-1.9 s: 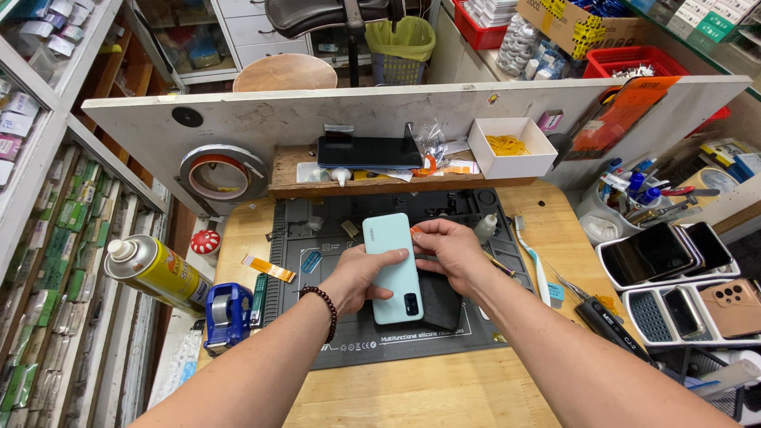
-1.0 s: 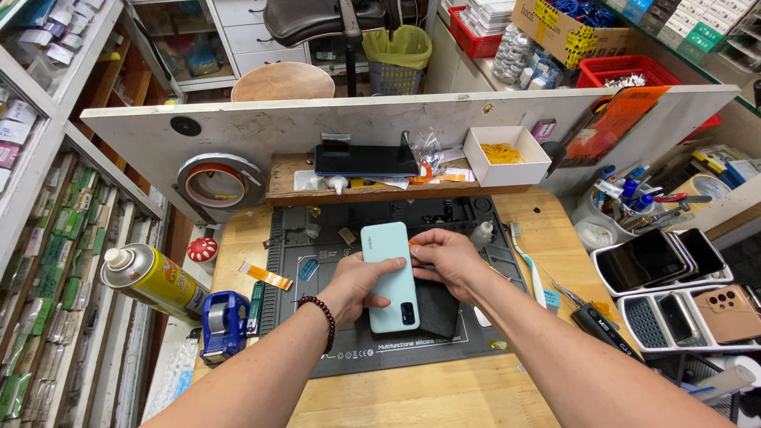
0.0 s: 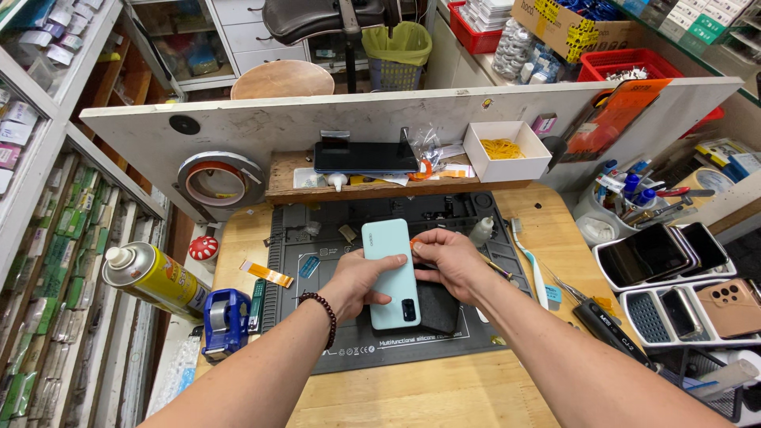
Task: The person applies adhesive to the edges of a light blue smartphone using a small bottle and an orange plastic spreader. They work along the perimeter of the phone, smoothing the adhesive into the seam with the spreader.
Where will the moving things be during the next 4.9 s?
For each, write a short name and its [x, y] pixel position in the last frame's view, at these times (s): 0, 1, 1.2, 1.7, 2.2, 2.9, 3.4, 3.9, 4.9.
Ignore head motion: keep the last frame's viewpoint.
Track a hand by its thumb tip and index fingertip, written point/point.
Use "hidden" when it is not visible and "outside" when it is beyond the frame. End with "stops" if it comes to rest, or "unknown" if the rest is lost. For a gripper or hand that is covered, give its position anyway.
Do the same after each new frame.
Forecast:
small translucent bottle with white nozzle: [482, 232] [482, 232] [482, 232] [482, 231] [458, 233] [434, 243] [438, 242] [500, 234] [478, 229]
left hand: [404, 258]/[396, 259] [404, 259]/[394, 258] [403, 258]/[394, 261] [392, 250]/[392, 258] [386, 242]/[389, 256] [385, 239]/[393, 253] [384, 239]/[392, 255] [390, 243]/[392, 258] [398, 254]/[394, 260]
right hand: [415, 243]/[413, 242] [414, 247]/[412, 246] [418, 246]/[418, 238] [474, 240]/[496, 215] [449, 244]/[458, 214] [430, 255]/[433, 233] [430, 251]/[436, 229] [493, 238]/[503, 223] [429, 245]/[426, 240]

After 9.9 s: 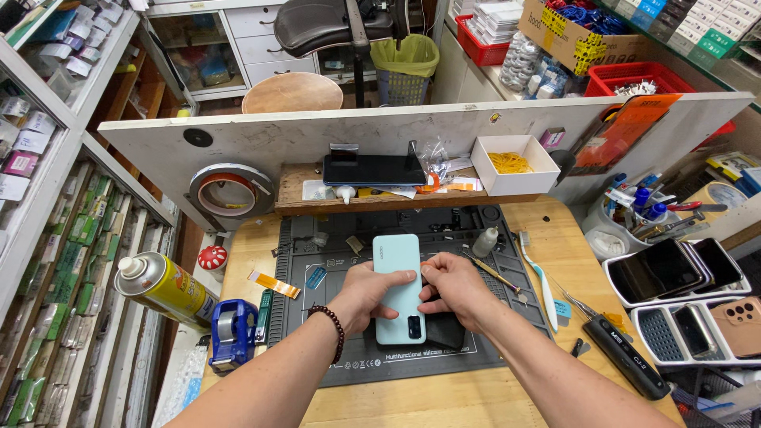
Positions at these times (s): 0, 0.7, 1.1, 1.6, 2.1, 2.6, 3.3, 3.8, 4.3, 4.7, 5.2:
light blue smartphone: [400, 289] [399, 288] [399, 289] [399, 289] [400, 289] [399, 289] [404, 271] stops
orange plastic spreader: hidden hidden hidden hidden hidden [425, 273] [439, 263] [429, 253] [426, 259] stops
right hand: [422, 266]/[420, 275] [422, 262]/[421, 272] [422, 269]/[423, 277] [423, 265]/[422, 274] [422, 269]/[424, 279] [420, 272]/[422, 280] [418, 283]/[425, 260] [422, 258]/[422, 259] [425, 252]/[424, 258] [427, 250]/[424, 258] [425, 257]/[422, 266]

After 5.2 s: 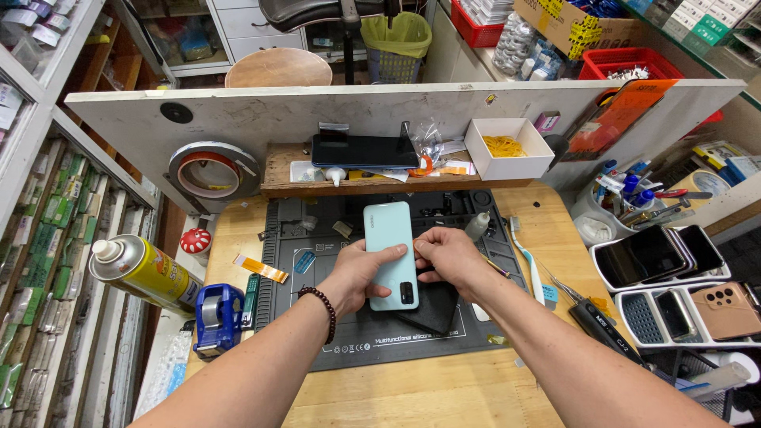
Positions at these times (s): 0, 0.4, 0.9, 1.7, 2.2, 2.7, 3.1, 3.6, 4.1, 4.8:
small translucent bottle with white nozzle: [477, 226] [477, 226] [477, 226] [477, 226] [475, 225] [445, 244] [445, 249] [443, 250] [443, 250] [482, 220]
right hand: [415, 241]/[412, 251] [415, 244]/[414, 254] [415, 242]/[412, 250] [486, 221]/[488, 228] [465, 233]/[483, 217] [440, 258]/[448, 233] [440, 259]/[442, 242] [439, 261]/[441, 244] [438, 263]/[442, 245] [478, 226]/[481, 208]

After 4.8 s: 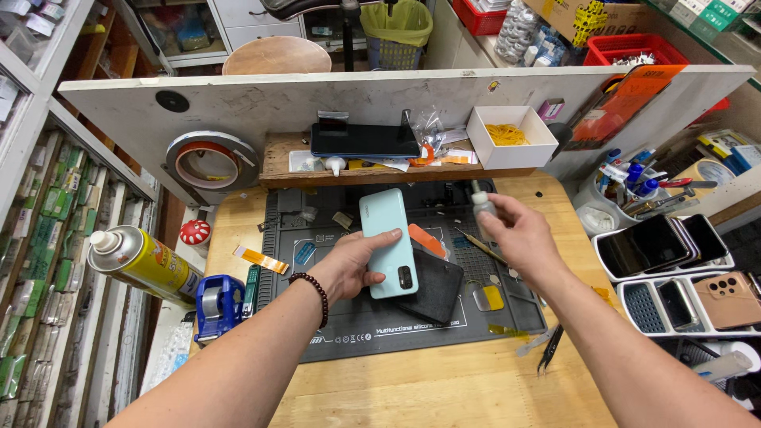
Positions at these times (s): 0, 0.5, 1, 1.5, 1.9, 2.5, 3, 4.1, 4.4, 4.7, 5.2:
right hand: [479, 217]/[483, 199] [470, 222]/[488, 201] [469, 233]/[491, 201] [468, 228]/[469, 225] [427, 230]/[424, 231] [416, 227]/[416, 237] [414, 231]/[412, 239] [415, 238]/[413, 247] [416, 234]/[414, 243] [416, 236]/[413, 245] [414, 241]/[417, 252]

